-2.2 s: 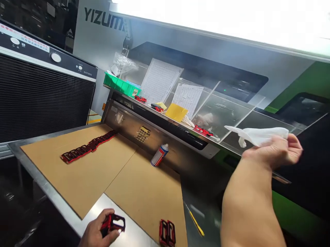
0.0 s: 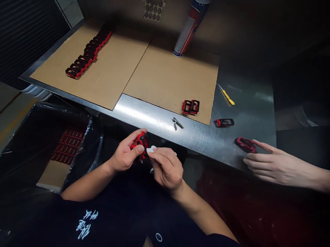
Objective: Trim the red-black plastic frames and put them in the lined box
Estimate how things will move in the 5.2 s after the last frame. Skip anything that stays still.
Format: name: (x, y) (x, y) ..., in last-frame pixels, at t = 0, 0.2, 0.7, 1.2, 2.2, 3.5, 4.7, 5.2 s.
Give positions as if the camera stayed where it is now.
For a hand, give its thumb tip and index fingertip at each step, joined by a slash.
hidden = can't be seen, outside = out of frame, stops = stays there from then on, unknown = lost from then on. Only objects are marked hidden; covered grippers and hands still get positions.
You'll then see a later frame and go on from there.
red-black plastic frame: (140, 146) (140, 146) (141, 146) (141, 149) (139, 149) (138, 160) (138, 152) (133, 117)
white cloth: (152, 151) (152, 148) (153, 160) (159, 153) (147, 170) (158, 163) (166, 167) (217, 58)
left hand: (144, 146)/(147, 130) (144, 147)/(146, 131) (142, 154)/(145, 131) (144, 159)/(146, 136) (142, 157)/(141, 136) (141, 168)/(134, 155) (140, 159)/(133, 148) (139, 121)/(132, 114)
right hand: (152, 156)/(147, 153) (153, 156)/(147, 153) (152, 160)/(150, 154) (150, 165)/(147, 159) (150, 162)/(146, 155) (158, 160)/(155, 156) (172, 160)/(174, 155) unknown

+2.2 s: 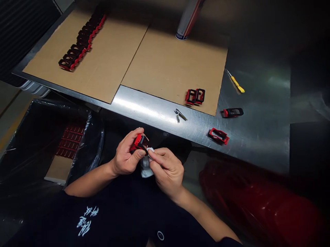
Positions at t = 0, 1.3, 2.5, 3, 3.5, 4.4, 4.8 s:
red-black plastic frame: (139, 144) (138, 155) (138, 147) (132, 110) (134, 102) (149, 153) (142, 158)
white cloth: (147, 165) (159, 157) (167, 162) (232, 23) hidden hidden hidden
left hand: (142, 152)/(140, 130) (141, 163)/(134, 150) (141, 154)/(133, 142) (138, 115)/(131, 107) (139, 104)/(134, 98) (152, 165)/(145, 149) (143, 167)/(138, 152)
right hand: (150, 156)/(146, 149) (159, 155)/(155, 151) (174, 154)/(176, 149) unknown

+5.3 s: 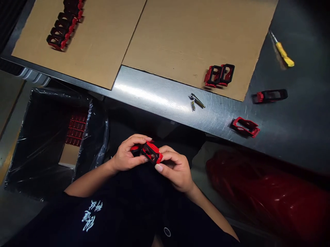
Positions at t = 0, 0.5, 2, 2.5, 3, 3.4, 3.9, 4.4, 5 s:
red-black plastic frame: (148, 152) (147, 151) (151, 166) (149, 166) (150, 165) (150, 163) (148, 161) (134, 151) (137, 157)
metal nail clipper: (195, 102) (195, 102) (165, 176) (162, 175) (162, 174) (161, 173) (156, 171) (186, 122) (188, 99)
left hand: (149, 160)/(147, 142) (154, 172)/(152, 136) (152, 188)/(155, 150) (152, 189)/(154, 150) (152, 189)/(154, 149) (152, 186)/(156, 147) (152, 184)/(152, 142) (136, 172)/(135, 138) (143, 180)/(139, 140)
right hand: (154, 165)/(155, 163) (151, 162)/(149, 162) (162, 182)/(159, 182) (160, 182)/(156, 181) (159, 181)/(155, 181) (159, 180)/(154, 178) (157, 178)/(153, 177) (182, 127)/(185, 125) (155, 155)/(152, 154)

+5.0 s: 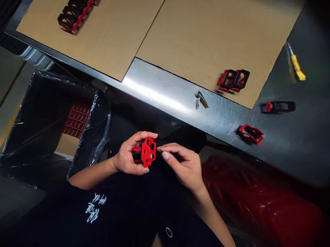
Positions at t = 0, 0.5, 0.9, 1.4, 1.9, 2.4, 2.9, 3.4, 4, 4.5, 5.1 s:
red-black plastic frame: (146, 152) (153, 164) (154, 167) (155, 169) (154, 171) stops
left hand: (149, 175)/(150, 135) (155, 177)/(160, 150) (155, 183)/(162, 156) (155, 183)/(162, 158) (154, 185)/(162, 161) (153, 186)/(160, 159) (153, 186)/(161, 157) (154, 187)/(162, 157) (153, 187)/(161, 158) (154, 186)/(161, 159) (153, 191)/(159, 159)
right hand: (163, 152)/(159, 151) (157, 159)/(153, 158) (159, 163)/(153, 167) (156, 164)/(152, 171) (153, 167)/(151, 171) (155, 169)/(150, 172) (157, 170)/(148, 171) (157, 169)/(150, 171) (159, 171)/(147, 164) (156, 170)/(148, 175) (153, 168)/(151, 180)

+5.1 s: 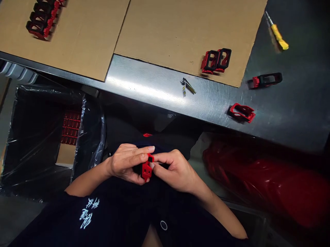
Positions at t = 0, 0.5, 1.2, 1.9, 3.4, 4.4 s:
red-black plastic frame: (146, 167) (141, 160) (137, 152) (120, 153) (90, 160) (75, 155)
left hand: (150, 186)/(149, 153) (147, 181)/(141, 145) (144, 168)/(138, 136) (119, 159)/(120, 149) (86, 151)/(86, 151) (75, 144)/(77, 144)
right hand: (148, 164)/(148, 175) (150, 162)/(144, 169) (139, 165)/(145, 161) (126, 155)/(128, 147) (147, 139)/(151, 140) (139, 137)/(142, 139)

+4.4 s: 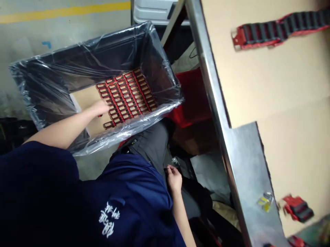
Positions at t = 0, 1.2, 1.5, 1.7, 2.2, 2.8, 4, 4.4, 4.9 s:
red-black plastic frame: hidden (197, 211) (194, 208) (194, 211) (193, 213) (196, 214) (191, 213) (192, 218) (198, 214)
left hand: (116, 104)/(114, 104) (197, 213)/(214, 211) (186, 210)/(207, 205) (192, 219)/(206, 206) (185, 218)/(211, 214) (188, 220)/(216, 213) (189, 217)/(190, 200) (205, 210)/(192, 205) (205, 217)/(196, 205)
right hand: (169, 165)/(167, 166) (183, 210)/(184, 216) (181, 211)/(182, 216) (181, 213)/(184, 219) (182, 214)/(183, 218) (184, 218)/(186, 222) (206, 221)/(189, 223) (201, 226)/(186, 229) (198, 222)/(188, 219)

